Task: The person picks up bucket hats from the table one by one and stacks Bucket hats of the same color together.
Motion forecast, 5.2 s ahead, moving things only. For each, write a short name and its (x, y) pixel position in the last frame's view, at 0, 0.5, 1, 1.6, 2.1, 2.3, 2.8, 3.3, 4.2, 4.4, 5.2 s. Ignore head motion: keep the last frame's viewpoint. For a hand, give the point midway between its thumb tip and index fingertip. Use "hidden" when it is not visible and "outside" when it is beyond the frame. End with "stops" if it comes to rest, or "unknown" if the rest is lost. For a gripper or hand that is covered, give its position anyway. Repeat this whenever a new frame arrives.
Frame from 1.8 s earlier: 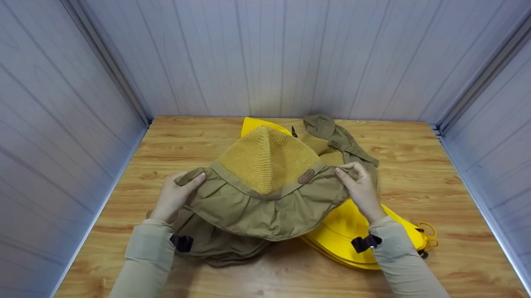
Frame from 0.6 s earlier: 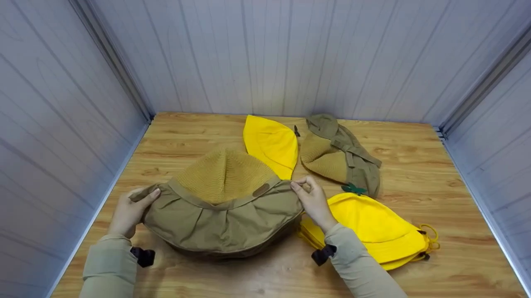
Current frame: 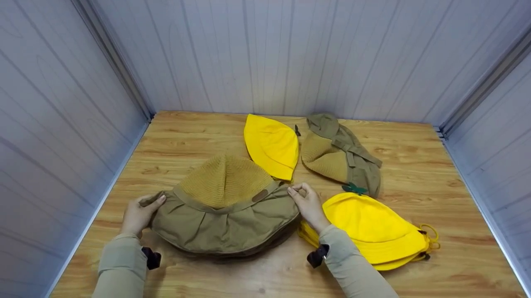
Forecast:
khaki bucket hat with knit crown and leather tag: (224, 207) (224, 201) (223, 203) (224, 200) (228, 194) (240, 189) stops
left hand: (163, 195) (163, 197) (165, 199) (155, 195) (208, 174) (222, 177) (231, 182) (233, 185) stops
right hand: (286, 188) (285, 189) (285, 190) (285, 186) (255, 192) (251, 199) (251, 205) unknown

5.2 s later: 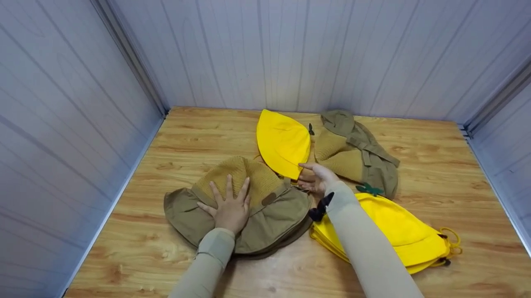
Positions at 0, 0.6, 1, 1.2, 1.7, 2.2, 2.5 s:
yellow bucket hat: (285, 142) (284, 143) (284, 141) (285, 142) (292, 142) (301, 137) hidden
right hand: (299, 163) (291, 169) (291, 169) (295, 169) (309, 157) (318, 148) unknown

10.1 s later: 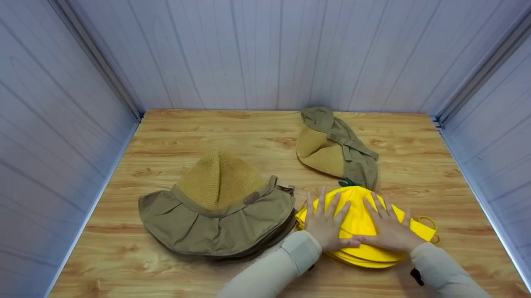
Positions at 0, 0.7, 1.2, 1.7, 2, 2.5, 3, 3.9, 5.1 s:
khaki bucket hat with knit crown and bow: (337, 147) (337, 147) (337, 147) (337, 147) (337, 148) (337, 145) (329, 142) (327, 155) (313, 160)
right hand: (356, 214) (354, 216) (355, 213) (371, 141) (364, 158) (353, 155) (349, 144) (325, 169) (346, 148)

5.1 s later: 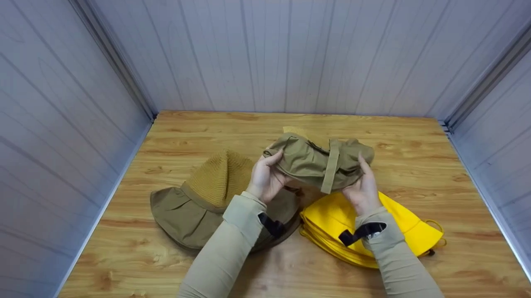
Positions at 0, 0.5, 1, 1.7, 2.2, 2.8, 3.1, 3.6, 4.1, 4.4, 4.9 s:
khaki bucket hat with knit crown and bow: (319, 160) (318, 163) (320, 163) (314, 155) (304, 152) (300, 151) (299, 150) (301, 151) (300, 154) (300, 158) (298, 163)
left hand: (281, 143) (273, 148) (292, 159) (294, 166) (285, 167) (280, 168) (281, 168) (281, 167) (278, 167) (264, 159) (228, 146)
right hand: (352, 149) (347, 155) (344, 160) (330, 170) (337, 169) (349, 164) (353, 164) stops

